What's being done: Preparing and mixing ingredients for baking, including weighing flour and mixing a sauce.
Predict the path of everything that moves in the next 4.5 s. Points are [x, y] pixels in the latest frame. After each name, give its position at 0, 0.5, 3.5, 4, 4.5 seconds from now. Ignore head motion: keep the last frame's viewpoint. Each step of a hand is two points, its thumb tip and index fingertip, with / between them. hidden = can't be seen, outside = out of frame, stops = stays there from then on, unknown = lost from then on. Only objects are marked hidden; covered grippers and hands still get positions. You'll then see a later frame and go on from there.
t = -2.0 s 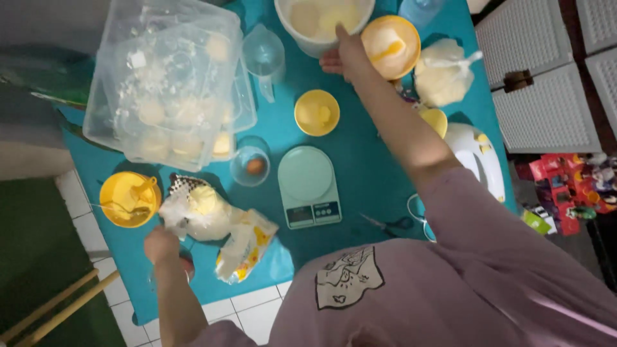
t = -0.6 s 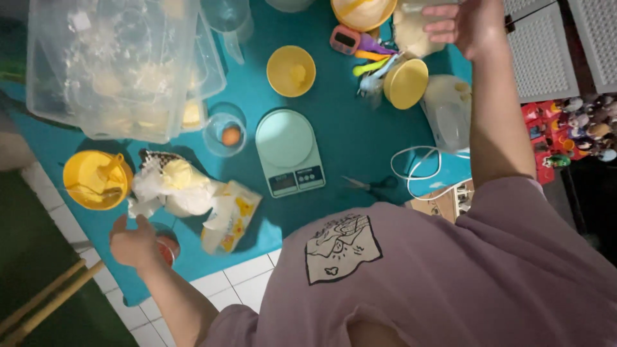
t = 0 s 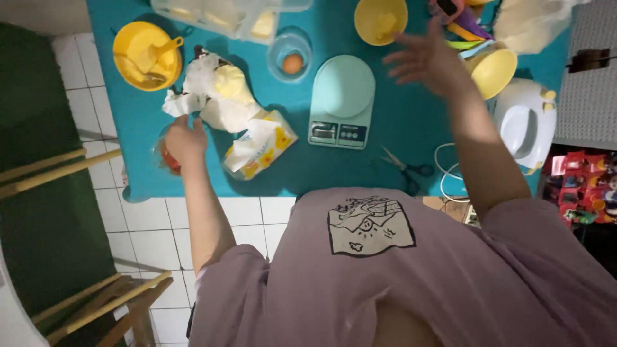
clear measuring jug: hidden hidden [453, 92] [445, 101] [437, 109]
clear plastic water bottle: hidden hidden outside [450, 164] [370, 161]
blue bottle cap: hidden hidden hidden [523, 135] [482, 98]
crumpled white tissue: [180, 103] hidden [374, 169] stops
left hand: [198, 119]/[186, 117] [194, 103]/[185, 105] [483, 124]/[454, 52] [427, 184]/[446, 112] [364, 171]/[389, 126]
right hand: [440, 23]/[396, 34] [332, 67]/[316, 81] outside [489, 157]/[495, 132] [470, 110]/[467, 91]

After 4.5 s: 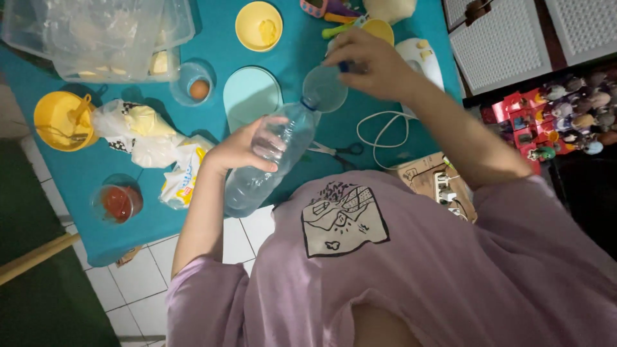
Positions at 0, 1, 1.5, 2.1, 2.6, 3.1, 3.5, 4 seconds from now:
clear plastic water bottle: [270, 159] [260, 145] [260, 142] [259, 139] [258, 138] [260, 137] [259, 137] [273, 132]
left hand: [273, 171]/[285, 121] [270, 151]/[273, 120] [271, 149]/[274, 119] [270, 147]/[272, 118] [270, 145]/[269, 111] [270, 145]/[273, 115] [271, 145]/[274, 114] [280, 146]/[284, 105]
right hand: [340, 81]/[328, 65] [352, 137]/[345, 104] [353, 138]/[344, 104] [353, 138]/[344, 103] [354, 130]/[346, 132] [436, 287]/[421, 280] [432, 275]/[417, 271] [349, 97]/[346, 89]

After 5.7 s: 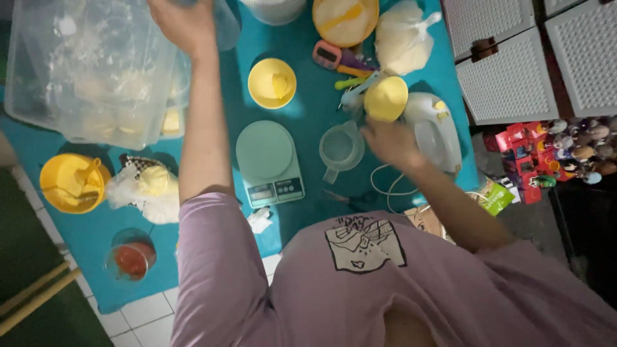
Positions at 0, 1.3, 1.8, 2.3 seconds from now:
white mixing bowl: [275, 8] outside [300, 49] [344, 143]
clear measuring jug: [341, 147] outside hidden hidden
right hand: [365, 123]/[372, 122] outside unknown

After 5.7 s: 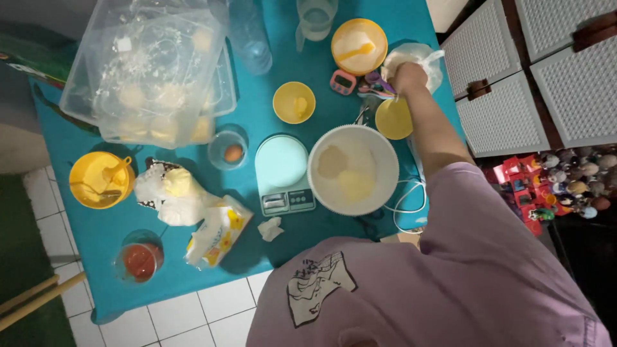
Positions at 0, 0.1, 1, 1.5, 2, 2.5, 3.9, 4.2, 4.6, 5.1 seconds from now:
small clear bag of powder: hidden hidden [321, 173] [335, 191] [291, 206] [272, 225] [269, 280] [257, 286] [263, 279] [260, 275]
right hand: [391, 80]/[400, 75] [393, 78]/[404, 72] [331, 175]/[328, 180] [341, 194]/[325, 190] [306, 218]/[303, 212] [281, 241]/[275, 234] [272, 278]/[274, 266] [271, 280]/[267, 271] [270, 268]/[273, 262] [266, 273]/[271, 264]

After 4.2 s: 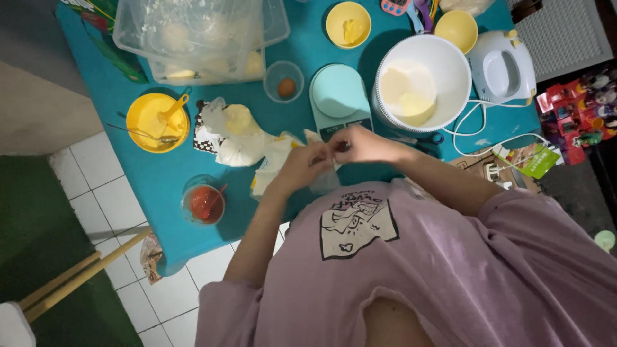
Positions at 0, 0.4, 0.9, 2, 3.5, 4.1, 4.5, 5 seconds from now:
small clear bag of powder: [324, 164] [329, 158] [328, 150] [324, 109] [310, 70] [257, 85] [254, 83] [278, 84]
colorful measuring spoon set: [421, 14] [421, 14] [421, 14] [421, 14] [421, 14] outside outside outside
left hand: [329, 161]/[328, 157] [333, 157]/[331, 149] [331, 149]/[329, 146] [325, 129]/[321, 125] [325, 104]/[316, 98] [283, 102]/[278, 99] [281, 96]/[276, 94] [289, 101]/[288, 102]
right hand: [336, 158]/[331, 152] [334, 148]/[336, 144] [333, 150]/[337, 141] [330, 108]/[337, 111] [340, 97]/[343, 95] [403, 22]/[413, 2] [415, 27]/[418, 26] outside

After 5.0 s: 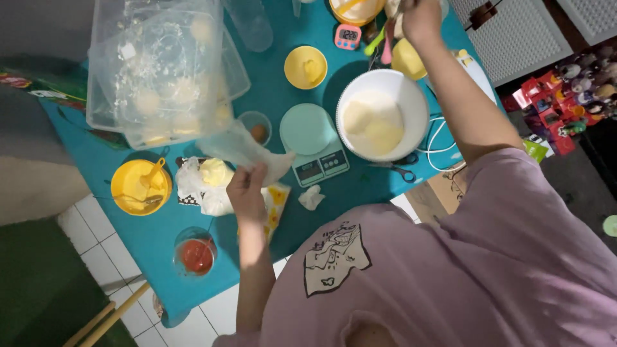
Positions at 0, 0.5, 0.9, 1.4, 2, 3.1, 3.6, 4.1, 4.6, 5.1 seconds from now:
small clear bag of powder: [248, 154] [281, 124] [309, 139] [310, 140] [319, 126] [364, 110] [357, 118] [346, 138] [318, 142] [329, 153]
colorful measuring spoon set: [388, 34] [382, 80] [348, 138] [331, 135] [399, 137] [459, 107] [438, 94] [448, 85] [449, 106] [460, 114]
left hand: [261, 169]/[260, 169] [284, 155]/[282, 151] [298, 165]/[295, 155] [308, 154]/[314, 146] [257, 132]/[267, 107] [331, 95]/[354, 94] [325, 123]/[344, 129] [315, 144]/[331, 144] [294, 155]/[311, 155] [301, 150]/[321, 148]
right hand: [406, 0]/[405, 6] [377, 67]/[384, 74] [350, 147]/[348, 125] [342, 134]/[340, 122] [355, 105]/[352, 98] [396, 97]/[391, 93] [396, 82]/[397, 83] [413, 68]/[416, 70] [427, 98]/[427, 93] [455, 102]/[456, 99]

